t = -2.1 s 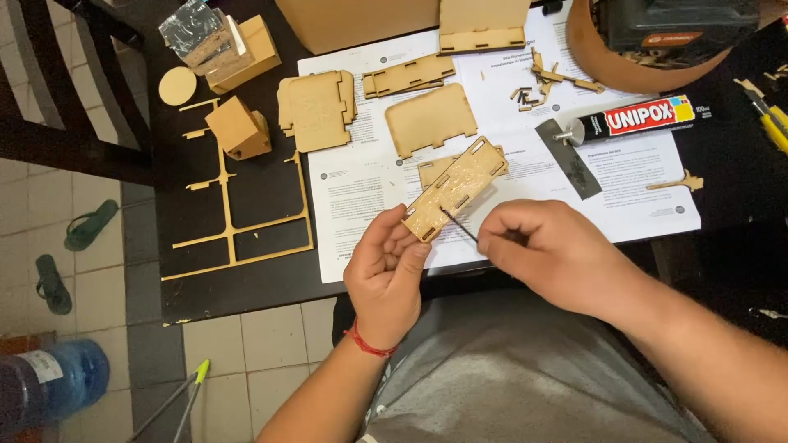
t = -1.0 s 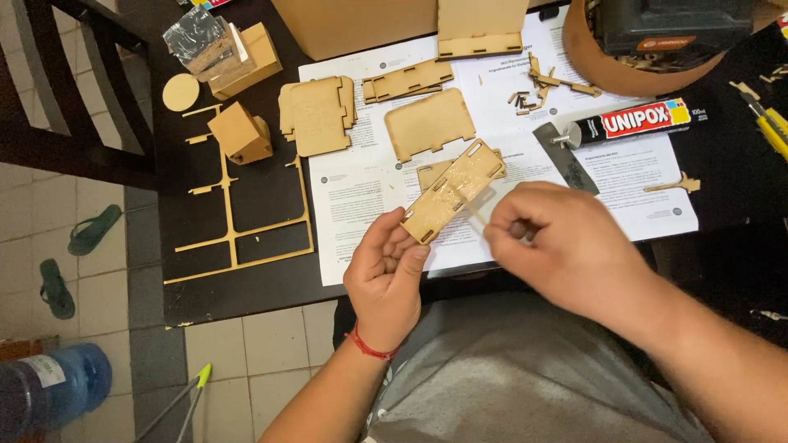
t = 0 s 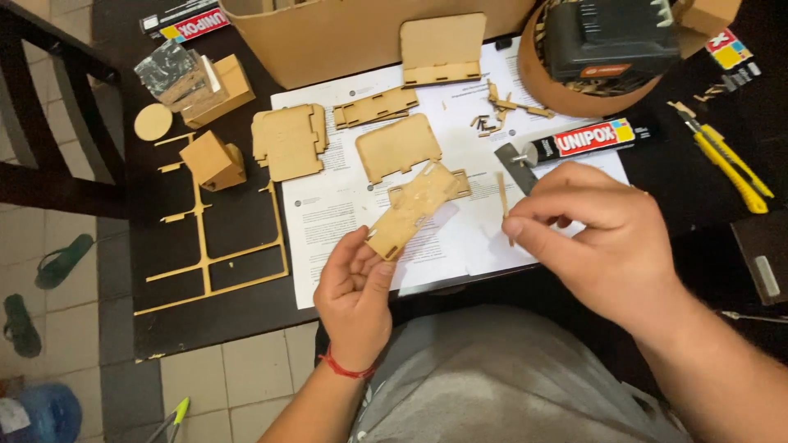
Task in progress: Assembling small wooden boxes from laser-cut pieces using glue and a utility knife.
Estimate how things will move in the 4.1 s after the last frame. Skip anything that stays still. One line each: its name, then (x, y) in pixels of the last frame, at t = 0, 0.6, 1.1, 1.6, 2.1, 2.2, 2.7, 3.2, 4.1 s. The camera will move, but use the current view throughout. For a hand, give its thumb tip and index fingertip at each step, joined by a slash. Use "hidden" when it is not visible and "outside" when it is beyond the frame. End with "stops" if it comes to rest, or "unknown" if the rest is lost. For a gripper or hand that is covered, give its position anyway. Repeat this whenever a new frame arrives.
slotted wooden panel with glue: (411, 210) (386, 210) (388, 210) (386, 220) (378, 218) stops
thin wooden stick: (505, 207) outside (606, 92) outside (714, 71) (712, 77) (700, 79) (680, 112) (667, 118)
left hand: (387, 262)/(364, 232) (369, 254)/(342, 227) (370, 255)/(342, 227) (367, 265)/(339, 235) (359, 257)/(331, 232) (361, 255)/(332, 232) (362, 258)/(333, 229) (364, 258)/(337, 227) (363, 258)/(331, 230)
right hand: (507, 222)/(509, 221) outside (632, 109)/(632, 107) outside (749, 79)/(742, 86) (749, 81)/(743, 89) (743, 86)/(735, 81) outside/(765, 65) (685, 111)/(676, 106)

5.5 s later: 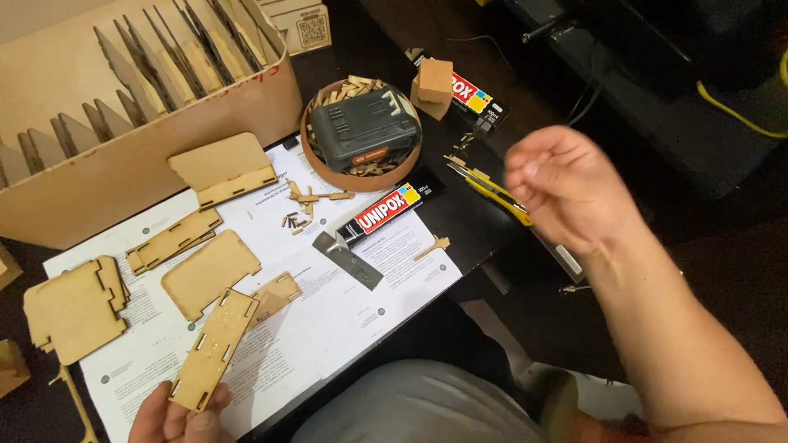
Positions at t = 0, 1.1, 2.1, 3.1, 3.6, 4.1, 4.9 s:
slotted wooden panel with glue: (214, 349) (211, 349) (274, 332) (278, 353) (274, 354) (282, 358) (282, 352)
wooden scrap stick with tabbed end: (432, 247) (432, 247) (432, 247) (432, 247) (430, 248) (429, 250) (316, 347)
left hand: (201, 409)/(160, 390) (200, 409)/(156, 389) (242, 406)/(211, 375) (228, 407)/(225, 366) (228, 406)/(223, 368) (236, 412)/(233, 370) (229, 406)/(225, 371)
right hand: (519, 172)/(523, 151) (479, 182)/(483, 174) (394, 302)/(391, 291) (311, 310)/(302, 295) (370, 233)/(364, 231) (440, 246)/(430, 240) (327, 351)/(316, 344)

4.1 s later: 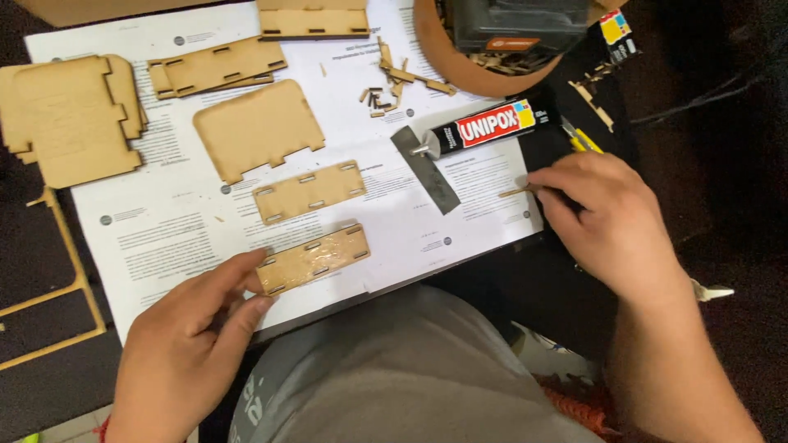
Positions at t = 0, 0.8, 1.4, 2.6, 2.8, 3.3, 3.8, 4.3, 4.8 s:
wooden scrap stick with tabbed end: (522, 190) (374, 264) (324, 260) (445, 97) (426, 83) (423, 76) (420, 78) (466, 90) (508, 197)
left hand: (258, 305)/(260, 257) (256, 298)/(257, 257) (250, 302)/(251, 264) (255, 299)/(258, 258) (260, 256)/(268, 223) (379, 72)/(388, 66) (375, 62)/(395, 74) (367, 45)/(385, 77) (331, 91)/(358, 86)
right hand: (541, 190)/(531, 180) (392, 272)/(379, 260) (344, 264)/(328, 251) (470, 97)/(457, 105) (458, 80)/(438, 87) (453, 71)/(430, 79) (459, 74)/(433, 87) (494, 91)/(482, 81) (530, 199)/(524, 190)

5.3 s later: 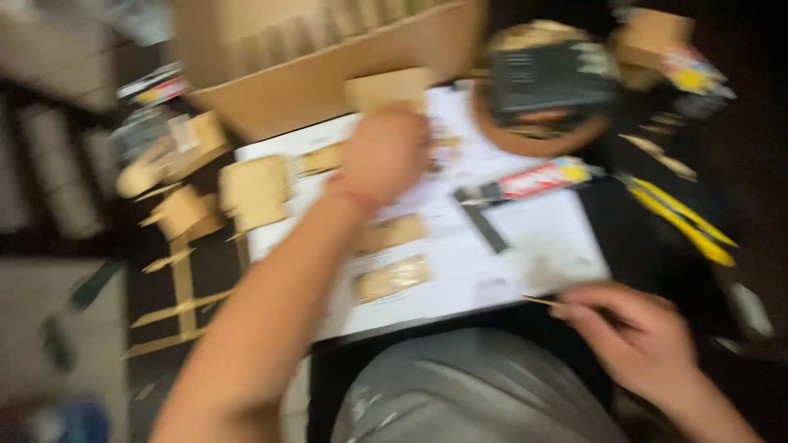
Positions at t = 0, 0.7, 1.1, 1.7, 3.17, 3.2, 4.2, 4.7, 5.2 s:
slotted wooden panel: (388, 234) (388, 234) (388, 234) (388, 234) (385, 236) (385, 238) (390, 279) stops
wooden scrap stick with tabbed end: (547, 302) (558, 272) (552, 255) (459, 149) stops
left hand: (423, 152)/(414, 153) (374, 163)/(377, 168) (392, 184)/(386, 193) (295, 219)/(306, 202) (346, 259)/(339, 254) (346, 262)/(340, 256) (352, 306)/(350, 286) (353, 306)/(356, 288) (356, 305)/(358, 289)
right hand: (567, 314)/(560, 301) (575, 286)/(573, 267) (570, 267)/(566, 255) (472, 150)/(483, 163) (415, 236)/(421, 233) (418, 236)/(419, 234) (422, 282)/(412, 278) stops

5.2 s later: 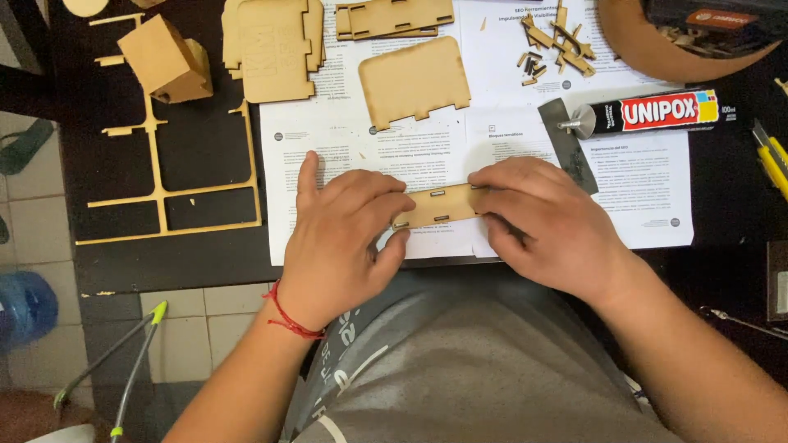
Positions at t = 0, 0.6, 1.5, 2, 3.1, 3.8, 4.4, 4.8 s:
slotted wooden panel with glue: (441, 207) (445, 205) (482, 274) (500, 389) (514, 388) (456, 381) (428, 256) (441, 260)
slotted wooden panel: (441, 204) (446, 201) (486, 275) (508, 417) (522, 415) (468, 406) (432, 266) (444, 271)
left hand: (403, 231)/(410, 211) (420, 225)/(415, 213) (459, 315)/(436, 289) outside outside (435, 423)/(435, 403) (412, 324)/(399, 233) (403, 348)/(395, 245)
right hand: (489, 214)/(474, 202) (488, 213)/(475, 198) (514, 275)/(523, 249) (545, 399)/(531, 370) (566, 373)/(551, 354) (492, 398)/(487, 382) (486, 295)/(496, 217) (504, 302)/(497, 218)

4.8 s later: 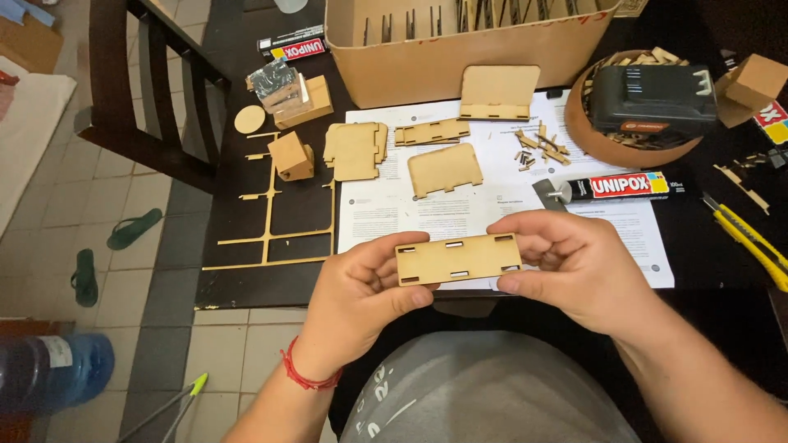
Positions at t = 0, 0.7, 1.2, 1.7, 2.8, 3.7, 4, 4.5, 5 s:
slotted wooden panel with glue: (458, 261) (464, 257) (460, 286) (470, 290) (470, 244) (457, 232) stops
slotted wooden panel: (458, 258) (464, 252) (461, 282) (470, 285) (470, 242) (457, 231) stops
left hand: (430, 298)/(427, 239) (427, 281)/(414, 237) (422, 289)/(426, 280) (426, 293)/(431, 290) (455, 259)/(452, 240) (444, 228)/(440, 223) (439, 229)/(440, 218) (430, 202)/(432, 219) (453, 181)/(438, 143)
right hand: (501, 288)/(493, 231) (506, 262)/(494, 236) (502, 285)/(492, 269) (510, 286)/(498, 276) (501, 248)/(493, 224) (473, 241)/(467, 225) (477, 240)/(466, 225) (513, 247)/(497, 244) (618, 209)/(609, 183)

